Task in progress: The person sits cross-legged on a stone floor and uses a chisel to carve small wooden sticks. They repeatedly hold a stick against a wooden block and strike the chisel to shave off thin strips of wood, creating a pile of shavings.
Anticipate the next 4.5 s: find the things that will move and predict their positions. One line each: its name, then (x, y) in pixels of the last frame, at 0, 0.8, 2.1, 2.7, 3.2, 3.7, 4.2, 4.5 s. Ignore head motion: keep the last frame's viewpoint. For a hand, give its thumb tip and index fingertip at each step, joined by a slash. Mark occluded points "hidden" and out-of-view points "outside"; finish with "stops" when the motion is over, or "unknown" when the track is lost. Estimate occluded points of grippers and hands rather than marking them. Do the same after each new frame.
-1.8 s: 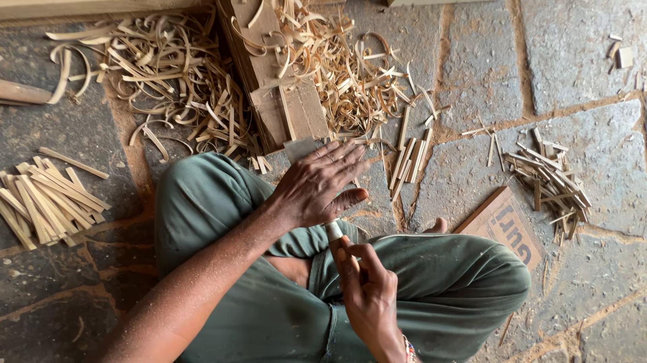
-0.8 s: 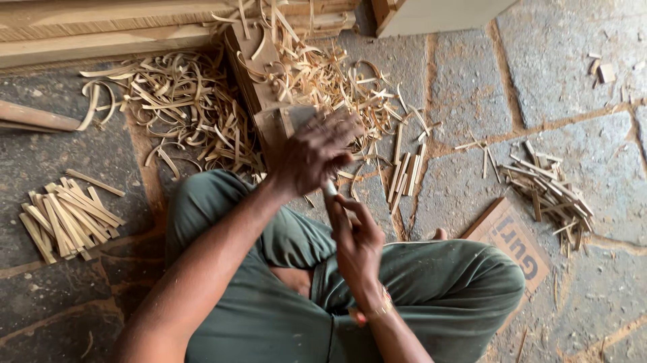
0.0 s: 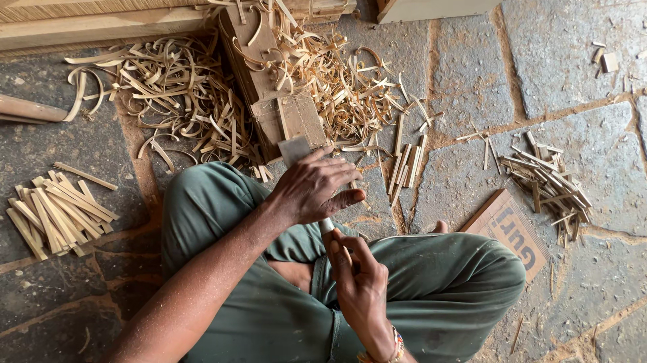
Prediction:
wide chisel with wooden handle: (321, 214) (335, 219) (315, 169) (333, 176) (338, 177) (328, 222) (322, 219) (317, 206)
left hand: (356, 200)/(354, 175) (361, 219)/(353, 192) (328, 129)/(321, 106) (281, 128)/(275, 137) (271, 108)/(265, 118) (357, 212)/(340, 196) (348, 207)/(349, 159) (347, 197)/(348, 143)
right hand: (336, 245)/(334, 241) (351, 255)/(347, 239) (333, 197)/(329, 190) (349, 207)/(347, 200) (355, 212)/(351, 201) (349, 254)/(345, 242) (339, 246)/(337, 245) (334, 236)/(334, 237)

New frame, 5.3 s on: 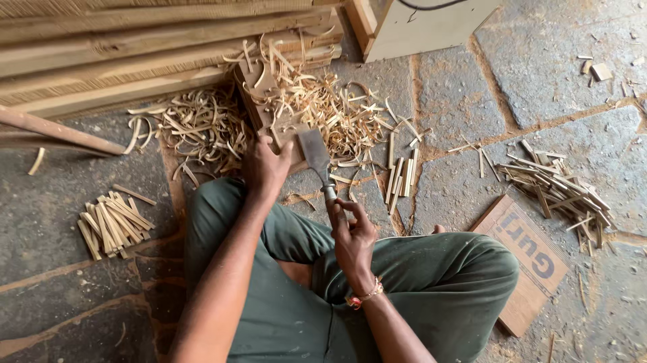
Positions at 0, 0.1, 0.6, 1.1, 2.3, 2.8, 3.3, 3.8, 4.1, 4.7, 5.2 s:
wide chisel with wooden handle: (327, 185) (324, 182) (316, 179) (316, 178) (319, 178) (316, 184) (304, 184) (274, 183) (282, 181) (302, 181) (315, 180)
small flat wooden stick: (275, 142) (274, 139) (282, 172) (290, 172) (88, 218) hidden hidden hidden hidden hidden hidden
small flat wooden stick: (391, 149) (391, 149) (391, 149) (391, 149) (391, 149) (391, 149) (391, 149) (368, 150) (411, 147) (394, 176) (331, 154)
left hand: (287, 144)/(271, 145) (277, 146)/(276, 152) (287, 174)/(283, 169) (291, 180)/(292, 171) (88, 212)/(83, 210) outside (429, 256)/(406, 266) (367, 152)/(360, 154) (399, 148)/(394, 147) (383, 181)/(381, 169) (319, 152)/(321, 148)
right hand: (338, 209)/(337, 203) (333, 207)/(334, 200) (323, 202)/(325, 195) (322, 200)/(324, 196) (328, 199)/(331, 194) (320, 206)/(322, 203) (302, 214)/(304, 211) (269, 232)/(274, 228) (279, 222)/(285, 218) (299, 210)/(304, 209) (319, 202)/(322, 199)

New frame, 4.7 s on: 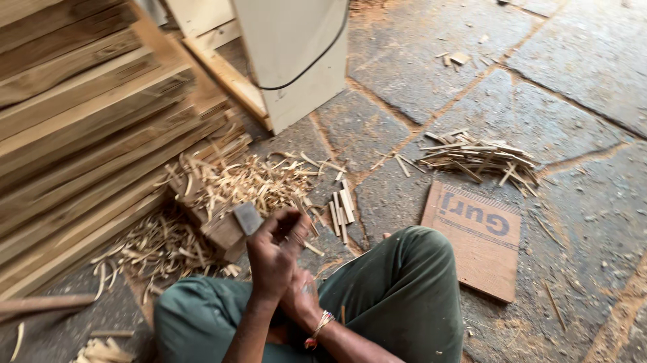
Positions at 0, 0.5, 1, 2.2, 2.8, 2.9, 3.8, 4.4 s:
small flat wooden stick: (304, 215) (258, 220) (226, 226) (223, 221) (228, 223) (208, 228) (233, 233) (235, 233)
left hand: (303, 222)/(299, 213) (250, 223)/(253, 219) (225, 226)/(217, 215) (239, 227)/(242, 234) (229, 232)/(227, 233) (213, 236)/(214, 236) (232, 231)/(232, 235) (231, 232)/(230, 232)
right hand: (276, 279)/(280, 276) (282, 263)/(284, 260) (285, 265)/(288, 259) (289, 269)/(291, 262) (290, 268)/(292, 260) (290, 268)/(292, 260) (289, 269)/(292, 262) (286, 272)/(292, 260)

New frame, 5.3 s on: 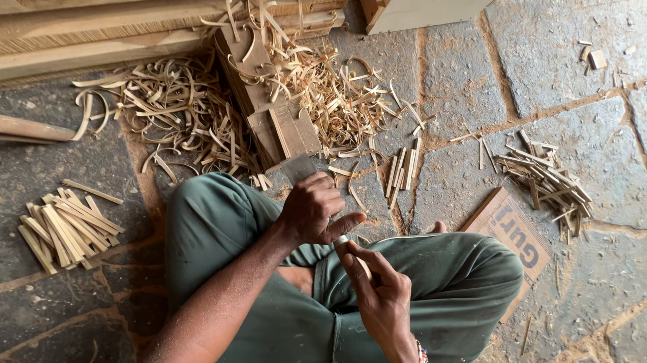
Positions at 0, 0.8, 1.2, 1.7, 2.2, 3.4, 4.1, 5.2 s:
wide chisel with wooden handle: (333, 229) (333, 227) (331, 229) (312, 180) (309, 169) (332, 230) (321, 212) (319, 177)
small flat wooden stick: (279, 133) (279, 133) (279, 133) (279, 133) (279, 133) (279, 133) (279, 133) (265, 120)
left hand: (363, 221)/(327, 218) (363, 214)/(331, 214) (363, 221)/(332, 217) (345, 181)/(348, 145) (280, 115)/(289, 100) (361, 226)/(332, 215) (341, 205)/(350, 171) (270, 129)/(268, 141)
right hand: (350, 260)/(350, 245) (350, 258)/(350, 244) (347, 258)/(345, 249) (325, 212)/(325, 215) (323, 198)/(324, 190) (349, 261)/(348, 245) (334, 239)/(332, 243) (331, 205)/(330, 197)

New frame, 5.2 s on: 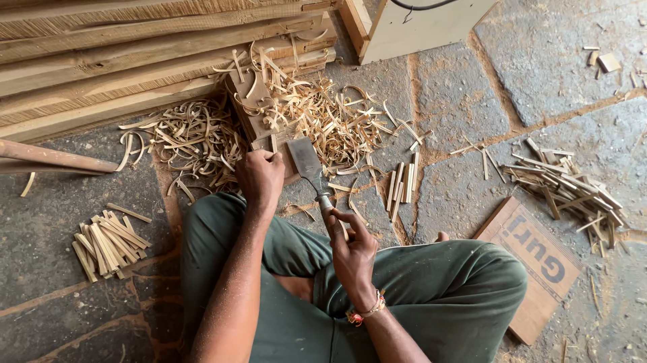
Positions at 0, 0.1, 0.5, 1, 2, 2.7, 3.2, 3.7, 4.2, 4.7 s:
wide chisel with wooden handle: (321, 195) (321, 194) (329, 193) (331, 242) (327, 243) (320, 188) (330, 243) (323, 235) (308, 194) (327, 195)
left hand: (278, 156)/(277, 166) (279, 153)/(277, 162) (282, 151)/(277, 158) (353, 231)/(336, 232) (354, 241)/(356, 198) (272, 135)/(269, 122) (356, 235)/(337, 227) (353, 228)/(350, 195) (339, 172)/(335, 131) (284, 149)/(273, 151)
right hand: (333, 220)/(333, 213) (333, 220)/(333, 213) (341, 221)/(341, 212) (351, 275)/(350, 260) (339, 270)/(340, 272) (332, 215)/(331, 207) (347, 271)/(345, 256) (336, 258)/(336, 259) (320, 216)/(319, 215) (339, 221)/(339, 216)

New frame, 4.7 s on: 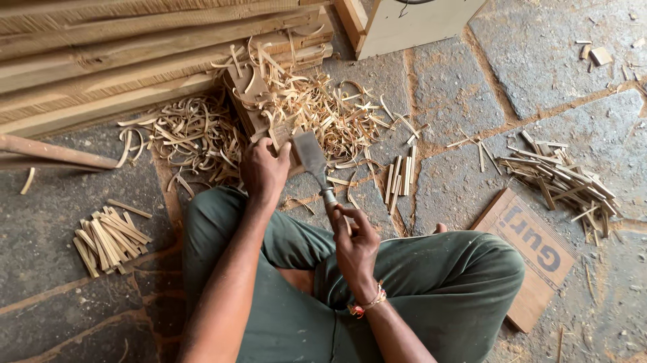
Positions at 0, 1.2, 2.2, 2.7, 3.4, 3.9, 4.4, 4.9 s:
wide chisel with wooden handle: (326, 189) (323, 191) (322, 192) (324, 191) (335, 234) (335, 234) (332, 240) (312, 194)
small flat wooden stick: (275, 142) (276, 152) (275, 158) (277, 154) (279, 152) (279, 152) (279, 152) hidden
left hand: (283, 145)/(272, 147) (278, 147)/(273, 150) (276, 153)/(272, 154) (277, 145)/(269, 151) (360, 225)/(333, 224) (361, 223)/(332, 223) (361, 230)/(354, 207) (341, 178)/(344, 144)
right hand: (338, 214)/(338, 210) (333, 216)/(334, 212) (331, 217)/(332, 215) (331, 218)/(332, 212) (350, 260)/(352, 244) (350, 260)/(351, 243) (343, 265)/(343, 261) (320, 212)/(320, 213)

